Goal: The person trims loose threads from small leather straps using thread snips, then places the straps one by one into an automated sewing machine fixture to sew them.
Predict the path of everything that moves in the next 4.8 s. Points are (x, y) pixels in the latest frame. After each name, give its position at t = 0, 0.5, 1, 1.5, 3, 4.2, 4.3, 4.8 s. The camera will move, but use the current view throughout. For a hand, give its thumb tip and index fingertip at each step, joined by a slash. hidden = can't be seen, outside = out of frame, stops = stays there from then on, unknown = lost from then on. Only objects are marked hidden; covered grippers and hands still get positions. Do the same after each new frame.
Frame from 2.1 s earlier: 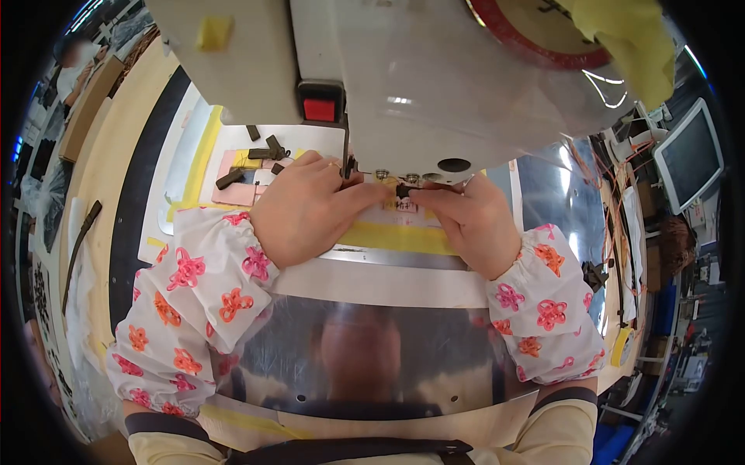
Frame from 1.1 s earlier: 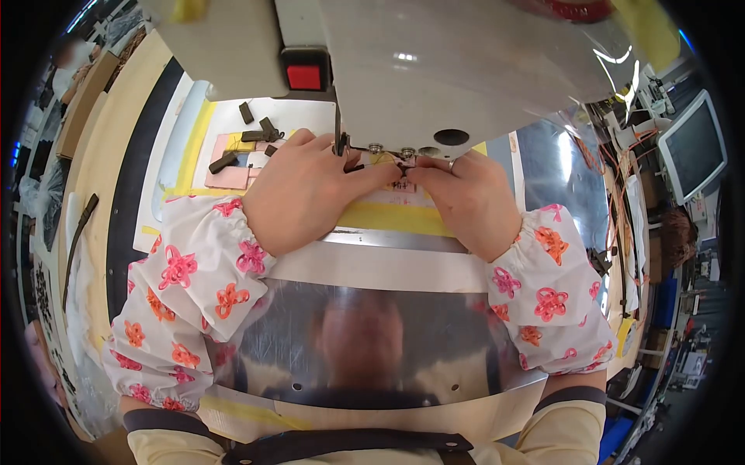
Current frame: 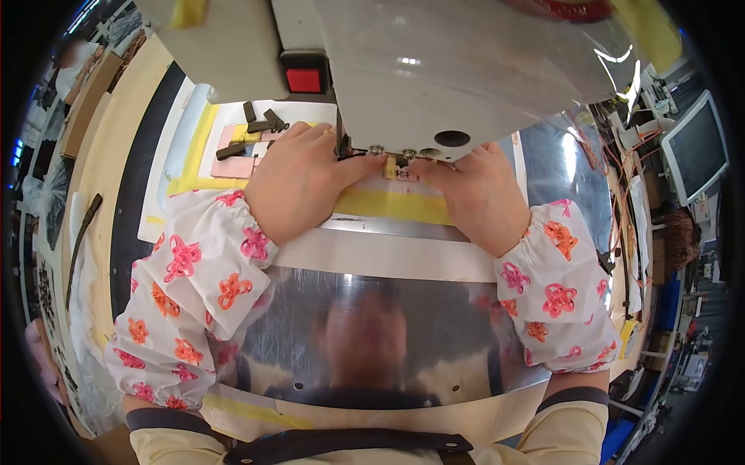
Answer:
small dark leather strap: (403, 162) (400, 165) (410, 174) (425, 176) (348, 186) (268, 147) stops
small dark leather strap: hidden hidden hidden hidden (407, 229) (426, 209) (425, 208) (424, 175)
left hand: (344, 172)/(376, 158) (344, 175)/(376, 159) (349, 182)/(376, 166) (282, 157)/(291, 152) (338, 203)/(336, 191) (356, 178)/(367, 169) (350, 179)/(367, 165) (334, 183)/(363, 160)
right hand: (436, 183)/(423, 171) (435, 186)/(423, 173) (430, 199)/(418, 181) (485, 232)/(492, 225) (437, 233)/(434, 224) (452, 215)/(448, 198) (452, 214)/(447, 198) (456, 185)/(455, 176)

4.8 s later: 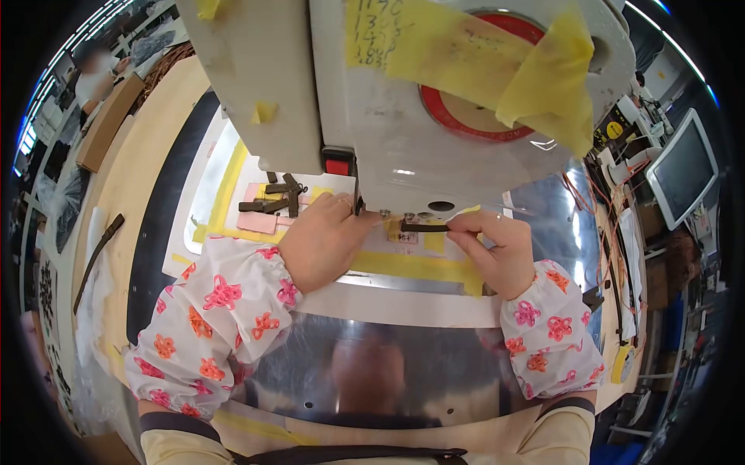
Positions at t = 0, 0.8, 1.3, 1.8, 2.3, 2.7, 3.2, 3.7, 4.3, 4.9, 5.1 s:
small dark leather strap: (426, 228) (427, 224) (412, 222) (420, 224) (413, 225) (410, 219) (409, 217) (408, 218) (383, 224) stops
left hand: (351, 233)/(376, 215) (380, 237)/(406, 224) (371, 234)/(390, 218) (382, 240)/(405, 227) (375, 233)/(401, 219) (365, 230)/(389, 217) (363, 228)/(390, 215) (361, 226)/(390, 214) (326, 226)/(333, 220) (366, 230)/(385, 215) (368, 228)/(379, 210)
right hand: (453, 236)/(452, 228) (435, 231)/(434, 221) (437, 237)/(422, 227) (440, 238)/(429, 226) (438, 239)/(424, 228) (435, 236)/(419, 225) (435, 235)/(422, 225) (434, 234)/(424, 225) (509, 264)/(506, 241) (595, 304)/(596, 298) (599, 299)/(602, 296)

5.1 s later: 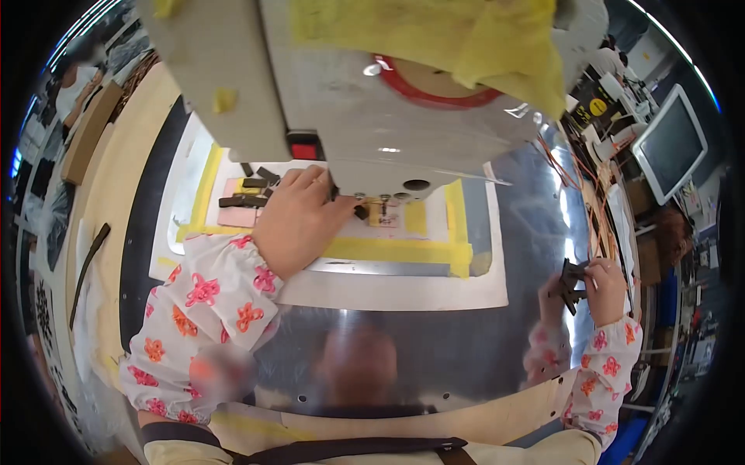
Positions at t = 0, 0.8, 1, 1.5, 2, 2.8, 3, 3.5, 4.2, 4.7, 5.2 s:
small dark leather strap: (361, 212) (273, 197) (273, 197) (273, 197) (273, 197) (273, 197) (273, 197) (273, 197) (273, 197) hidden hidden
small dark leather strap: (576, 271) (409, 216) (401, 212) (398, 210) (392, 210) (385, 207) (385, 208) (387, 208) (383, 202) stops
left hand: (342, 215)/(353, 196) (347, 217)/(359, 204) (341, 219)/(359, 202) (344, 223)/(373, 208) (339, 224)/(367, 205) (343, 223)/(369, 213) (343, 223)/(367, 212) (345, 224)/(370, 211) (339, 217)/(366, 200) stops
right hand: (590, 275)/(592, 273) (427, 225)/(425, 214) (431, 224)/(421, 213) (431, 220)/(419, 211) (422, 213)/(410, 205) (411, 220)/(399, 211) (413, 222)/(398, 212) (408, 220)/(397, 212) (413, 221)/(400, 211) (418, 222)/(400, 212) (417, 215)/(398, 208)

